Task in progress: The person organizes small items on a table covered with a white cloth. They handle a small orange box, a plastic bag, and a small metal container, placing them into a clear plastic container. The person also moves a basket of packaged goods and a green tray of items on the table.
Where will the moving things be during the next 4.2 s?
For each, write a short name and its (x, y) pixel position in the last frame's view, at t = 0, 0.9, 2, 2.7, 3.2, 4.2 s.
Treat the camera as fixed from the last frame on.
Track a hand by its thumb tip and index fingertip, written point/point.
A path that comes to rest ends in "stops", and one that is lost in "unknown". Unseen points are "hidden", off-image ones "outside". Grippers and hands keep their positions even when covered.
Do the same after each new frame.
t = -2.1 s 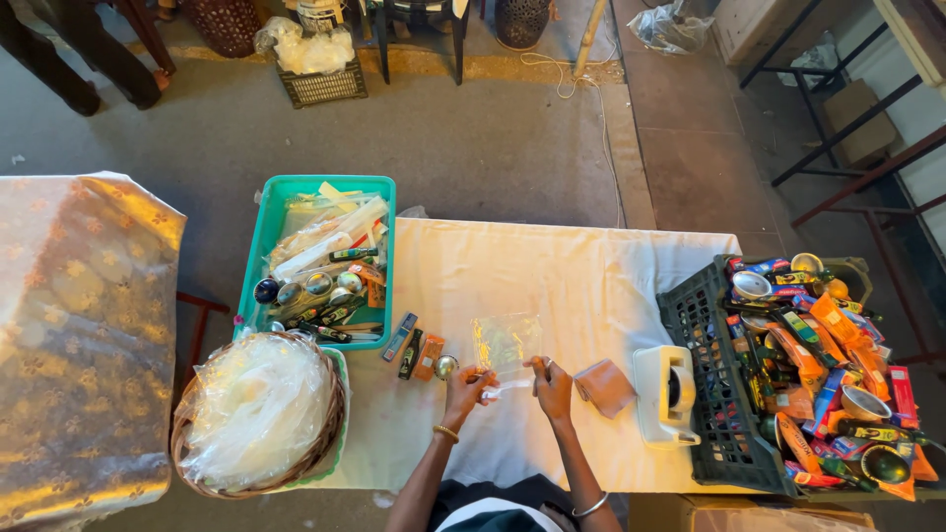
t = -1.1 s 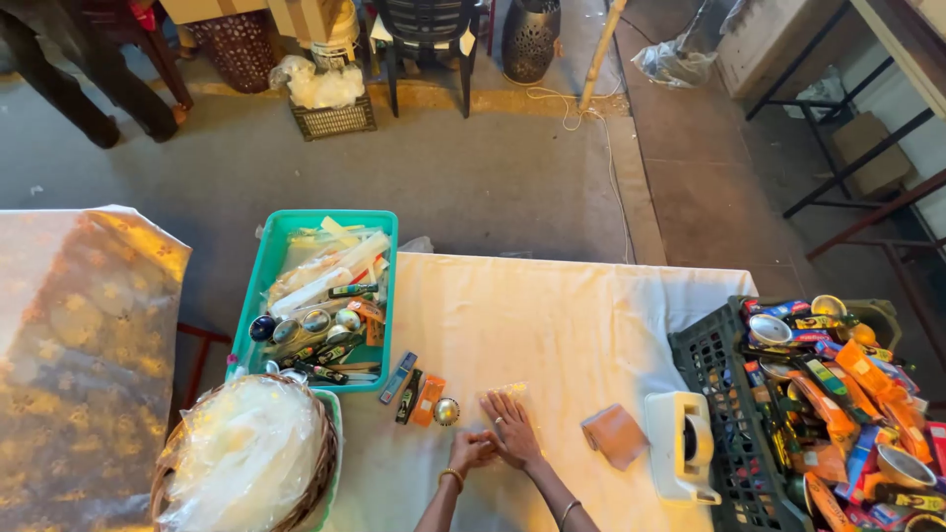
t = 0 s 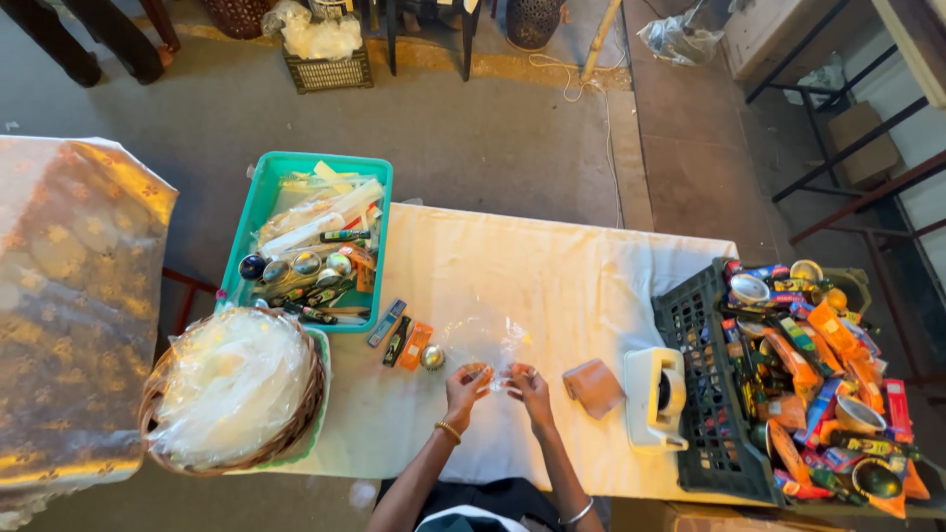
clear plastic bag: (488, 349) (483, 344) (483, 347) (494, 351) (492, 357) (469, 355)
left hand: (486, 368)/(486, 365) (459, 356)/(459, 351) (456, 358)/(456, 357) (458, 359)/(456, 364) (463, 360)/(466, 362) (437, 341)/(443, 337)
right hand: (516, 371)/(512, 369) (520, 347)/(514, 347) (524, 350)/(528, 344) (522, 353)/(533, 347) (527, 352)/(535, 353) (523, 364)/(488, 349)

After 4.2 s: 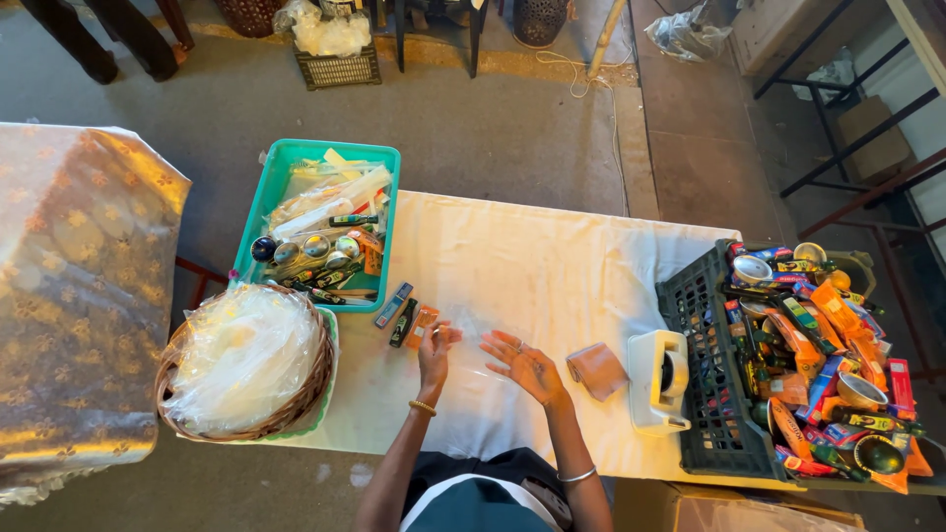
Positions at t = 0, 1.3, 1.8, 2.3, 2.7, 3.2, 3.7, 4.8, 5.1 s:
clear plastic bag: (475, 340) (473, 350) (387, 341) (375, 329) (402, 326) (440, 337) (443, 351) (427, 351) (440, 342)
small red and blue box: (393, 304) (393, 304) (393, 304) (393, 304) (452, 315) (512, 328) (509, 332) (502, 341) (477, 339)
small black box: (402, 322) (402, 322) (402, 322) (402, 322) (460, 323) (521, 335) (532, 339) stops
small orange box: (423, 325) (423, 325) (423, 325) (423, 325) (475, 332) (538, 342) (547, 352) stops
small round metal container: (442, 331) (442, 331) (433, 332) (424, 333) (488, 338) (554, 355) (566, 361) stops
left hand: (443, 326)/(449, 322) (451, 335)/(473, 319) (351, 336)/(343, 311) (347, 328)/(338, 299) (375, 319)/(375, 296) (417, 307)/(430, 305) (413, 330)/(427, 330) (395, 337)/(414, 334) (405, 334)/(418, 318)
right hand: (527, 344)/(493, 330) (460, 367)/(460, 332) (416, 356)/(417, 342) (379, 351)/(371, 326) (449, 367)/(444, 352) (502, 360)/(509, 351) (490, 366)/(500, 337) (530, 342)/(518, 338) (506, 341)/(497, 338)

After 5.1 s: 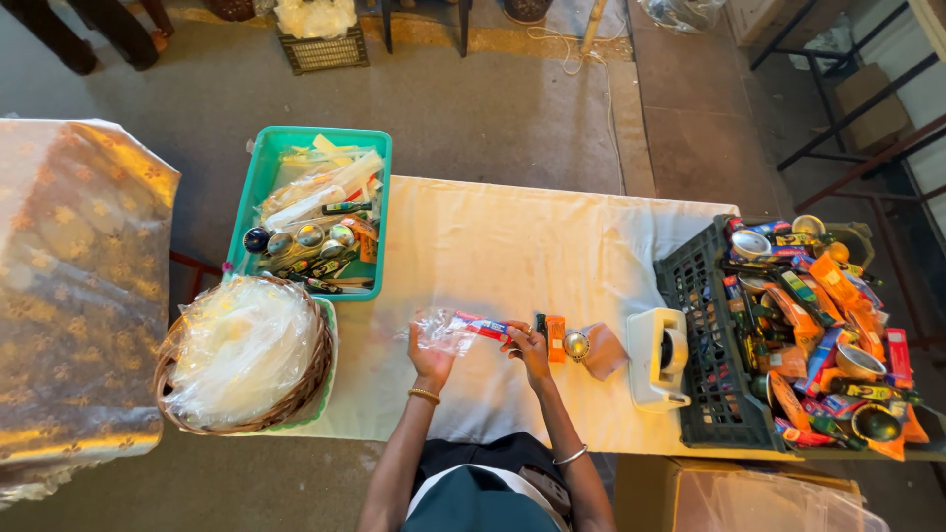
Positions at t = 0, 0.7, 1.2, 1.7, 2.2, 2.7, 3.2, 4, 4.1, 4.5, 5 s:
clear plastic bag: (445, 331) (466, 330) (478, 344) (479, 354) (478, 362) (479, 358) (485, 362) (487, 353) (484, 337) (467, 326) (473, 331)
small red and blue box: (482, 327) (481, 324) (476, 325) (477, 332) (476, 340) (476, 332) (483, 337) (482, 329) (466, 315) (446, 304) (454, 309)
small black box: (541, 325) (541, 325) (541, 325) (541, 325) (541, 325) (541, 325) (541, 325) (541, 325) (541, 325) (541, 340) (533, 348)
left hand: (410, 323)/(422, 307) (401, 312)/(443, 307) (454, 352)/(455, 327) (459, 333)/(456, 328) (466, 348)/(466, 338) (463, 341)/(463, 329) (473, 348)/(467, 330) (473, 333)/(468, 329) (458, 319)/(455, 315) (435, 313)/(438, 311) (443, 316)/(449, 316)
right hand: (512, 328)/(502, 325) (496, 338)/(512, 320) (497, 339)/(510, 323) (492, 346)/(507, 328) (492, 354)/(507, 339) (504, 342)/(513, 324) (506, 345)/(510, 329) (520, 335)/(526, 325) (527, 336)/(535, 328) (529, 356)/(541, 340) (521, 358)/(541, 339)

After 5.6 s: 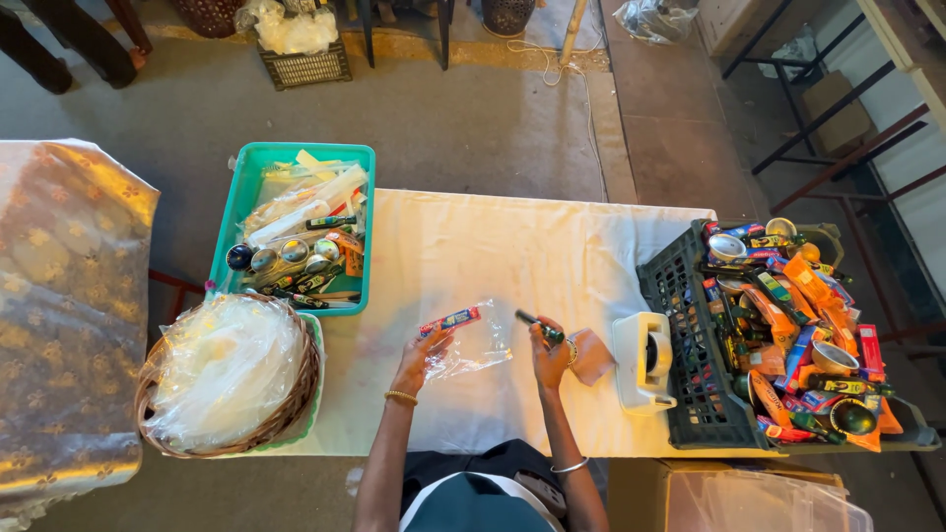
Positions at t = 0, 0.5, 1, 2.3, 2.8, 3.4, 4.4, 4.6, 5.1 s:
small red and blue box: (449, 321) (453, 325) (463, 326) (458, 320) (447, 318) (457, 324) (476, 328) (481, 326) (473, 325)
small black box: (540, 327) (521, 331) (486, 339) (456, 335) (455, 332) (459, 338) (473, 339) (478, 338) (469, 337)
small orange box: (540, 336) (540, 336) (540, 336) (540, 336) (542, 338) (533, 323) (489, 356) (489, 356) (471, 354)
left hand: (437, 327)/(444, 328) (440, 329)/(447, 330) (449, 330)/(455, 333) (456, 340)/(451, 330) (445, 337)/(444, 330) (458, 347)/(451, 336) (466, 350)/(466, 338) (471, 349)/(468, 343) (457, 347)/(458, 346)
right hand: (533, 325)/(539, 318) (530, 321)/(542, 315) (519, 323)/(512, 316) (510, 337)/(513, 334) (521, 357)/(534, 335) (536, 325)/(544, 313) (506, 351)/(501, 344) (503, 354)/(502, 348) (515, 351)/(538, 311)

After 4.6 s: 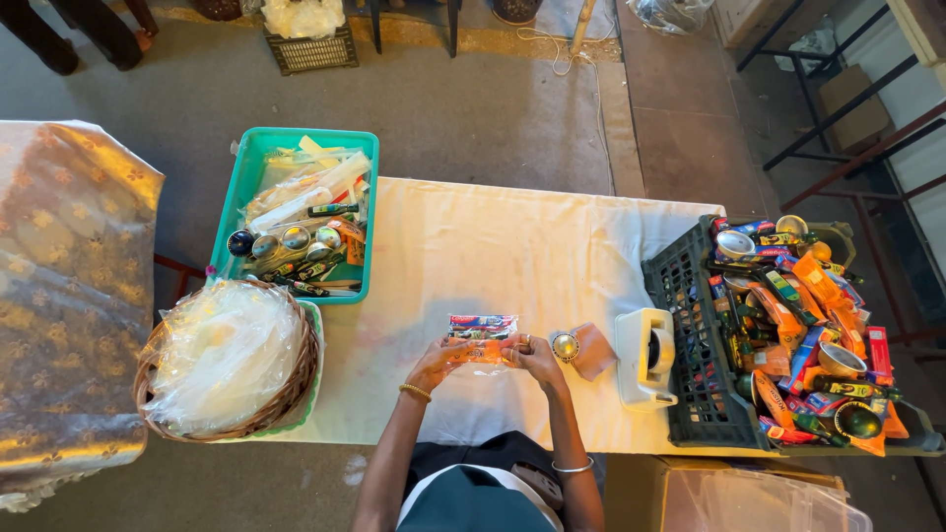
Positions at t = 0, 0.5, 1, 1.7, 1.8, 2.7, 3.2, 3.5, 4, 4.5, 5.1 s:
clear plastic bag: (482, 341) (479, 341) (486, 370) (488, 351) (488, 352) (485, 350) (483, 345) (479, 341) (478, 341) (480, 346) (490, 311)
small red and blue box: (482, 321) (473, 319) (512, 365) (507, 345) (509, 346) (501, 353) (499, 349) (496, 345) (496, 344) (499, 348) (511, 309)
small black box: (479, 334) (470, 333) (503, 372) (495, 345) (496, 348) (488, 351) (485, 348) (482, 344) (482, 344) (483, 346) (499, 308)
small orange box: (489, 352) (472, 349) (479, 379) (475, 351) (475, 352) (472, 353) (467, 348) (465, 342) (465, 341) (464, 344) (480, 310)
left hand: (471, 343)/(468, 337) (457, 341)/(459, 339) (476, 367)/(490, 357) (474, 342)/(474, 341) (468, 343)/(472, 340) (462, 333)/(464, 331) (457, 327)/(455, 323) (450, 325)/(454, 321) (449, 327)/(454, 326) (455, 330)/(454, 320) (462, 324)/(467, 325)
right hand: (503, 350)/(503, 343) (515, 347)/(540, 308) (489, 386)/(484, 358) (485, 351)/(490, 341) (490, 350)/(493, 336) (515, 336)/(515, 328) (516, 333)/(515, 330) (516, 334)/(513, 332) (518, 341)/(512, 334) (503, 349)/(508, 335) (519, 333)/(518, 328)

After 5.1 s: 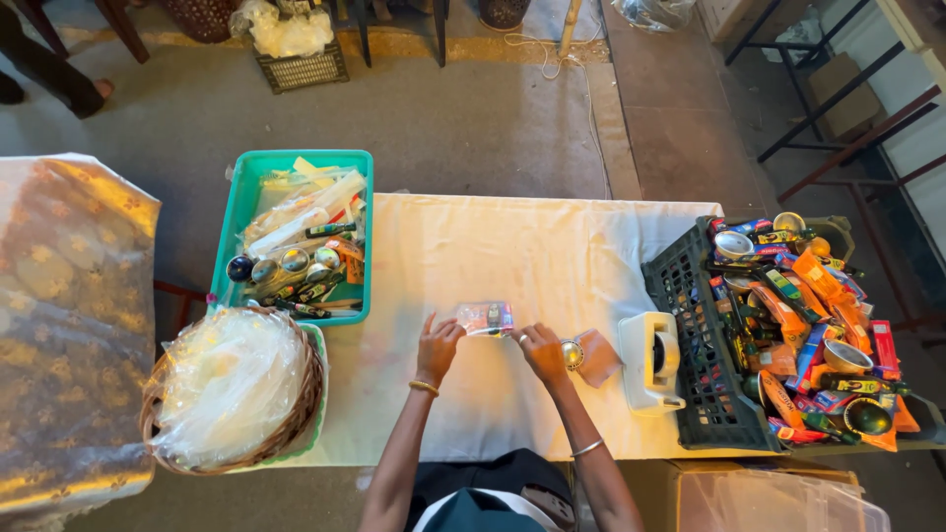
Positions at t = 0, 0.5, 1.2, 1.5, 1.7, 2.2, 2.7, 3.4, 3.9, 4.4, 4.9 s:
clear plastic bag: (483, 319) (493, 324) (484, 332) (484, 332) (484, 332) (484, 332) (484, 332) (484, 332) (484, 332) (494, 318) (530, 305)
small red and blue box: (504, 316) (512, 320) (503, 332) (503, 332) (503, 332) (503, 332) (503, 332) (503, 332) (503, 332) (506, 310) (543, 295)
small black box: (492, 316) (499, 323) (491, 333) (491, 333) (491, 333) (491, 333) (491, 333) (491, 333) (491, 333) (494, 315) (531, 299)
small orange box: (473, 319) (482, 324) (474, 333) (474, 333) (474, 333) (474, 333) (474, 333) (474, 333) (474, 333) (480, 322) (518, 307)
clear hinged plastic container: hidden hidden outside outside outside outside outside (478, 331) (418, 326) (428, 331) (457, 316)
left hand: (458, 332)/(462, 333) (472, 357)/(474, 355) (448, 396)/(461, 368) (436, 394)/(448, 366) (431, 398)/(442, 366) (458, 387)/(455, 367) (441, 389)/(441, 360) (455, 334)/(454, 324) (400, 340)/(407, 344) (405, 337)/(406, 349) (444, 348)/(417, 324)
right hand: (515, 339)/(513, 334) (519, 358)/(513, 347) (526, 408)/(531, 382) (541, 441)/(542, 418) (561, 473)/(558, 460) outside outside (507, 316)/(514, 299) (495, 353)/(491, 369) (510, 341)/(515, 346) (548, 326)/(551, 333)

